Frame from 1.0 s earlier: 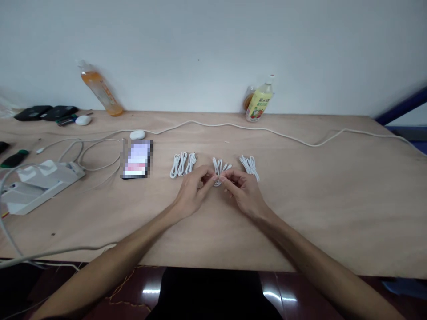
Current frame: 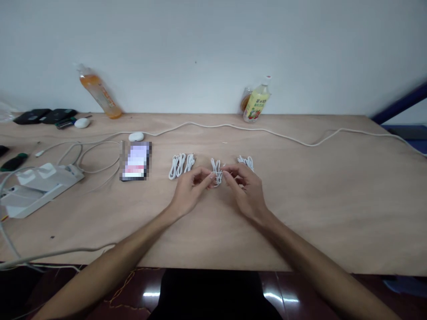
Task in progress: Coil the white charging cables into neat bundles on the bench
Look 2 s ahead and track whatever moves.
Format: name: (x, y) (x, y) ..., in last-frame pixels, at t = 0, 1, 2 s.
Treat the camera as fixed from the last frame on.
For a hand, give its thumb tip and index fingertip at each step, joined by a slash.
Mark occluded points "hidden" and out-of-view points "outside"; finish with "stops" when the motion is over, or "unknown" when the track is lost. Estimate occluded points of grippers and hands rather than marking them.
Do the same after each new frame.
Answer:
right hand: (222, 172)/(219, 173) (217, 177)/(214, 178) (222, 177)/(216, 182)

